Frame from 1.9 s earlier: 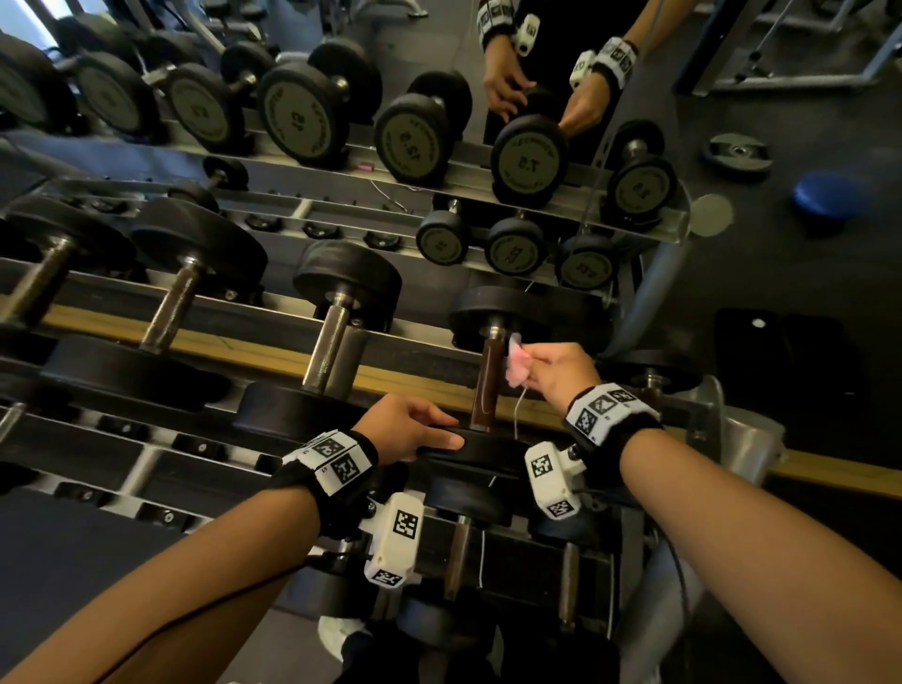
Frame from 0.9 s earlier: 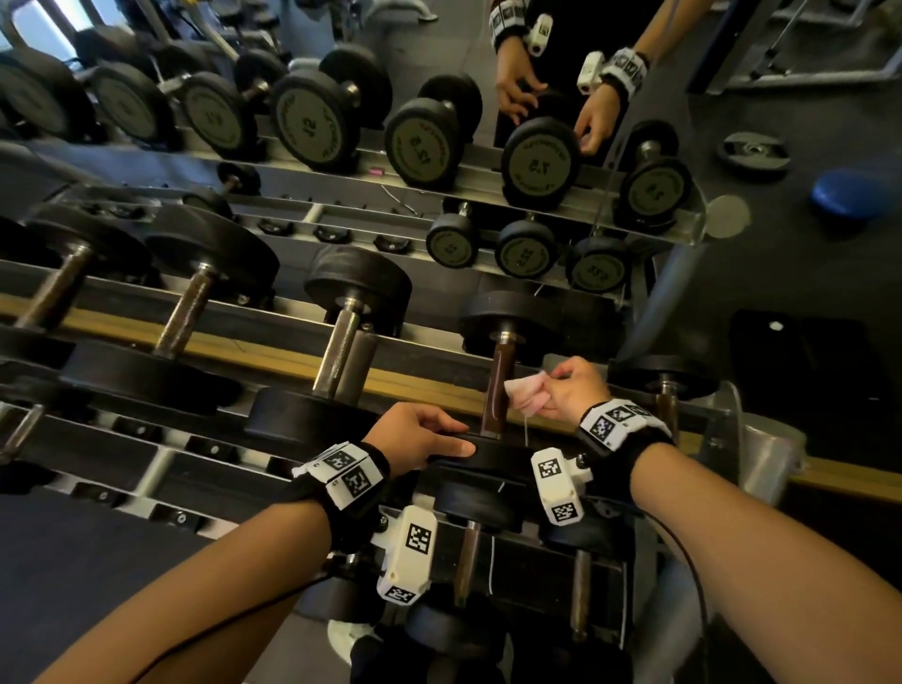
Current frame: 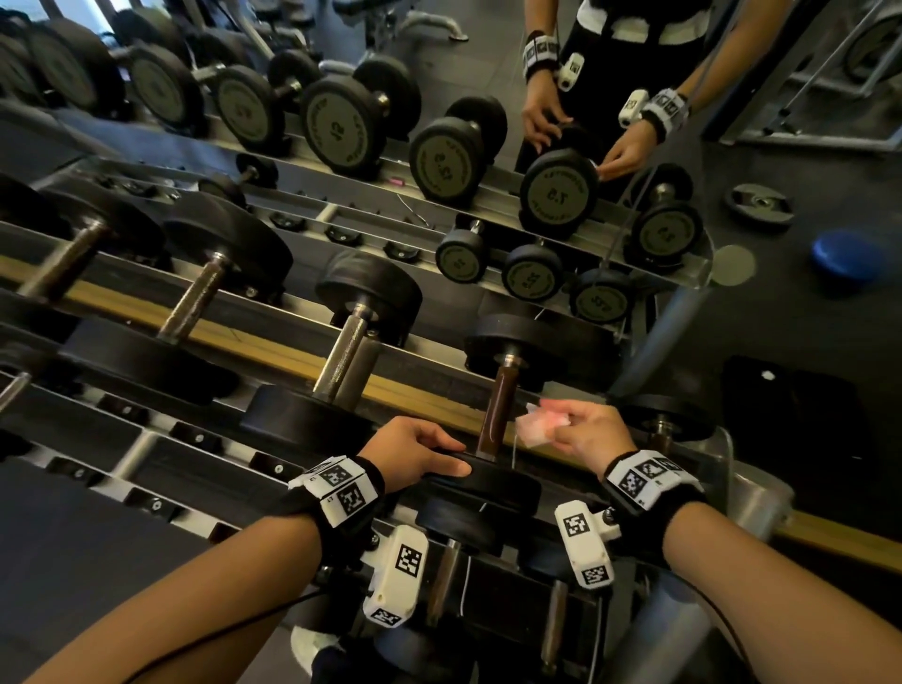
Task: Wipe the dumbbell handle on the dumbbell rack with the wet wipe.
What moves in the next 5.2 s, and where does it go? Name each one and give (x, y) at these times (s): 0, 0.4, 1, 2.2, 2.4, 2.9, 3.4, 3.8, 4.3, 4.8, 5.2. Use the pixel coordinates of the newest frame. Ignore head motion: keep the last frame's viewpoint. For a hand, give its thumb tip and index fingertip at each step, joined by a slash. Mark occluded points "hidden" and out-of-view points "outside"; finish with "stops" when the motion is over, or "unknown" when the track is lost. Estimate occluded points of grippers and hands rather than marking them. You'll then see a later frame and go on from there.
pink wet wipe: (541, 424) (527, 404) (521, 404) (527, 402) (521, 404) (540, 385) (503, 431) (505, 379) (501, 371) (489, 431) (493, 390)
right hand: (546, 439)/(539, 408) (521, 416)/(524, 404) (515, 407)/(523, 407) (523, 401)/(531, 405) (513, 411)/(525, 408) (537, 378)/(550, 389) (504, 447)/(516, 445) (507, 382)/(492, 370) (508, 379)/(497, 368) (500, 440)/(481, 431) (499, 412)/(485, 395)

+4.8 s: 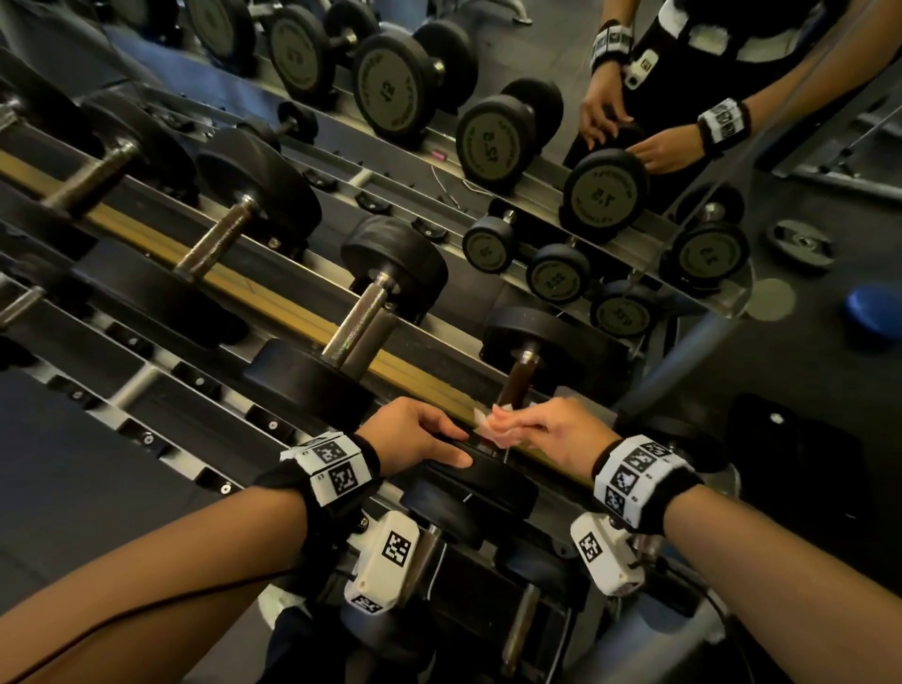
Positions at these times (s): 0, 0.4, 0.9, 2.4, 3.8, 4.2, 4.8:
pink wet wipe: (496, 426) (507, 385) (510, 385) (509, 378) (494, 393) (477, 430) (497, 382)
right hand: (506, 437)/(487, 425) (509, 408)/(497, 388) (513, 398)/(504, 382) (517, 399)/(498, 393) (513, 392)/(487, 389) (494, 421)/(471, 424) (526, 409)/(481, 401)

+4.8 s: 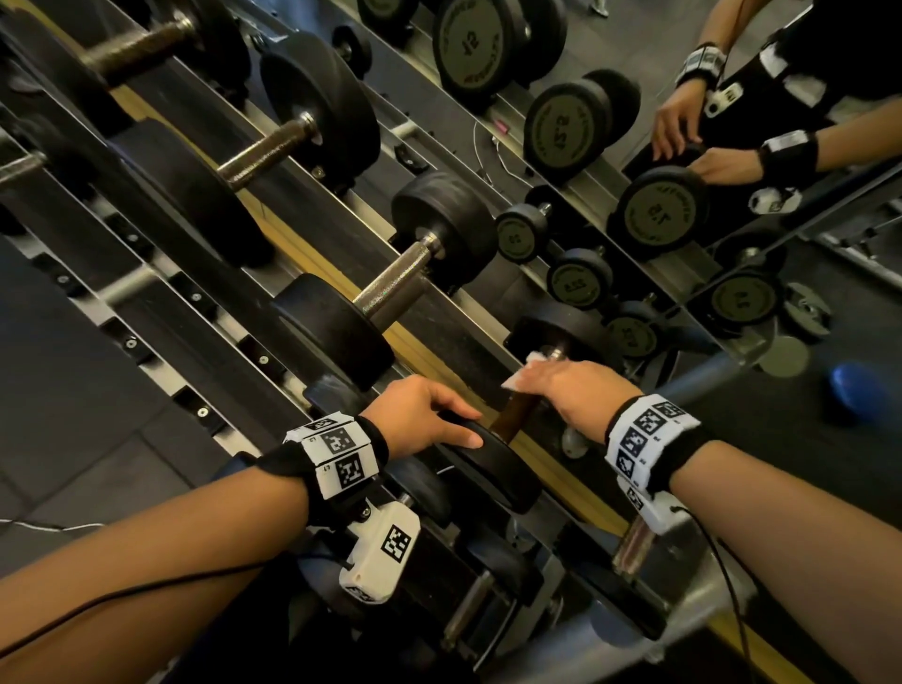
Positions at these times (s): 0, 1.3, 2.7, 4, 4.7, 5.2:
pink wet wipe: (526, 374) (518, 387) (497, 411) (522, 394) (517, 420) (628, 521)
right hand: (548, 407)/(504, 389) (518, 390)/(493, 370) (510, 434)/(479, 427) (549, 422)/(509, 399) (527, 451)/(506, 418) (633, 506)/(608, 499)

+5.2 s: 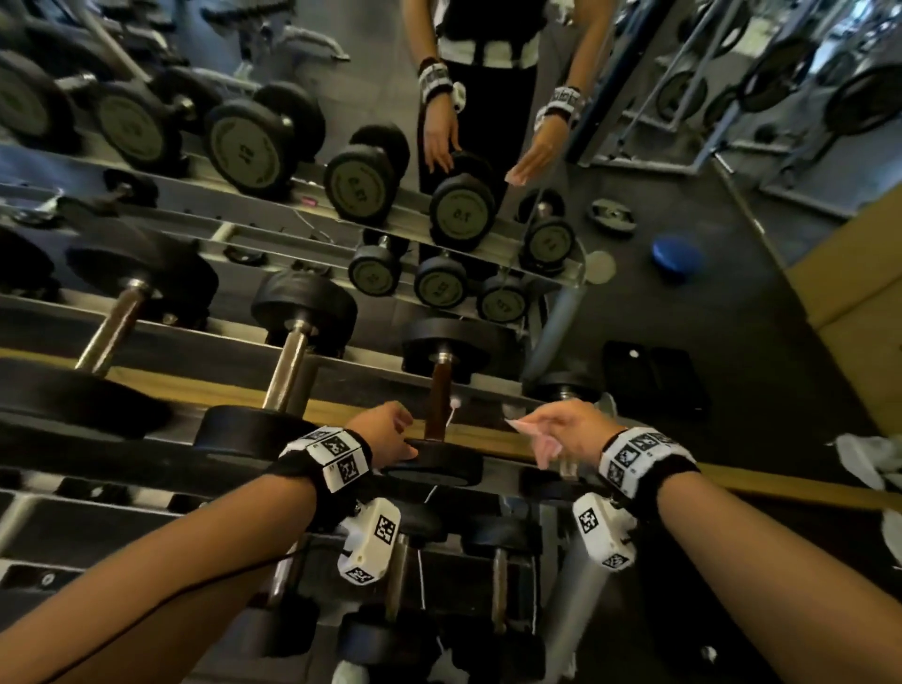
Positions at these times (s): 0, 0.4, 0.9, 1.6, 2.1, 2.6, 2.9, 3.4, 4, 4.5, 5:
pink wet wipe: (540, 440) (605, 433) (602, 431) (565, 415) (591, 458) (565, 427) (567, 433) (565, 427) (566, 433) (563, 448) (565, 457)
left hand: (416, 453)/(410, 424) (519, 458)/(523, 436) (575, 493)/(554, 480) stops
right hand: (537, 429)/(521, 435) (608, 423)/(590, 422) (606, 431)/(591, 425) (592, 444)/(556, 413) (592, 451)/(580, 443) (575, 435)/(562, 426) (576, 453)/(562, 441) (577, 447)/(560, 426) (572, 428)/(551, 424) (576, 457)/(554, 454) (572, 461)/(558, 457)

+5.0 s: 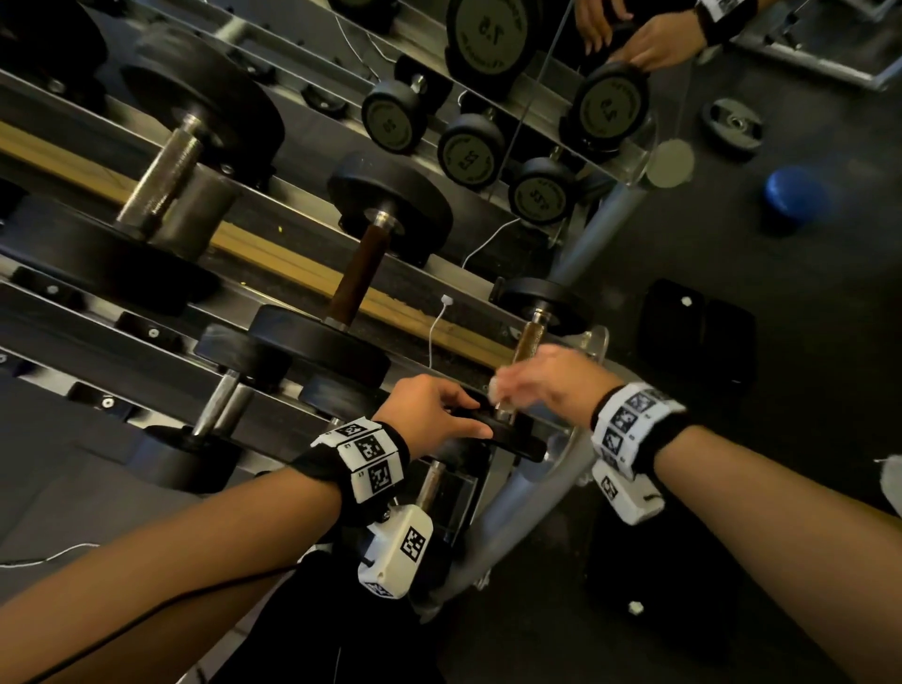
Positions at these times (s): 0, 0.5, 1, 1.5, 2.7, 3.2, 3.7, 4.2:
pink wet wipe: (505, 388) (507, 397) (571, 371) (540, 362) (559, 375) (528, 402) (543, 361) (539, 346)
right hand: (509, 396)/(497, 385) (519, 394)/(497, 385) (575, 375)/(576, 362) (530, 371)/(533, 343) (558, 372)/(546, 363) (522, 414)/(509, 402) (531, 370)/(533, 346) (544, 350)/(528, 341)

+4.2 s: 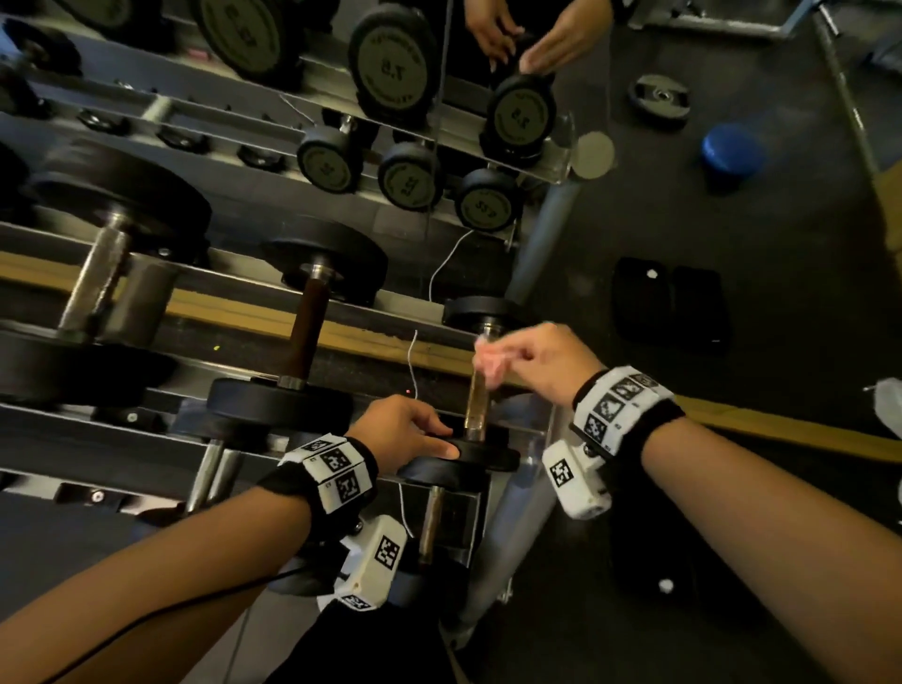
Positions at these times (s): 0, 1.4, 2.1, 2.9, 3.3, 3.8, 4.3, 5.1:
pink wet wipe: (490, 361) (463, 406) (476, 397) (489, 396) (512, 372) (489, 394) (485, 428) outside
left hand: (456, 455)/(451, 443) (458, 453)/(454, 433) (458, 453)/(453, 436) (455, 451)/(453, 436) (455, 452)/(451, 439) (452, 451)/(451, 436) (449, 462)/(451, 436) (439, 679)/outside
right hand: (496, 364)/(479, 358) (478, 425)/(452, 420) (499, 429)/(464, 401) (483, 414)/(478, 388) (515, 373)/(505, 357) (487, 423)/(474, 393) (499, 438)/(478, 437) outside

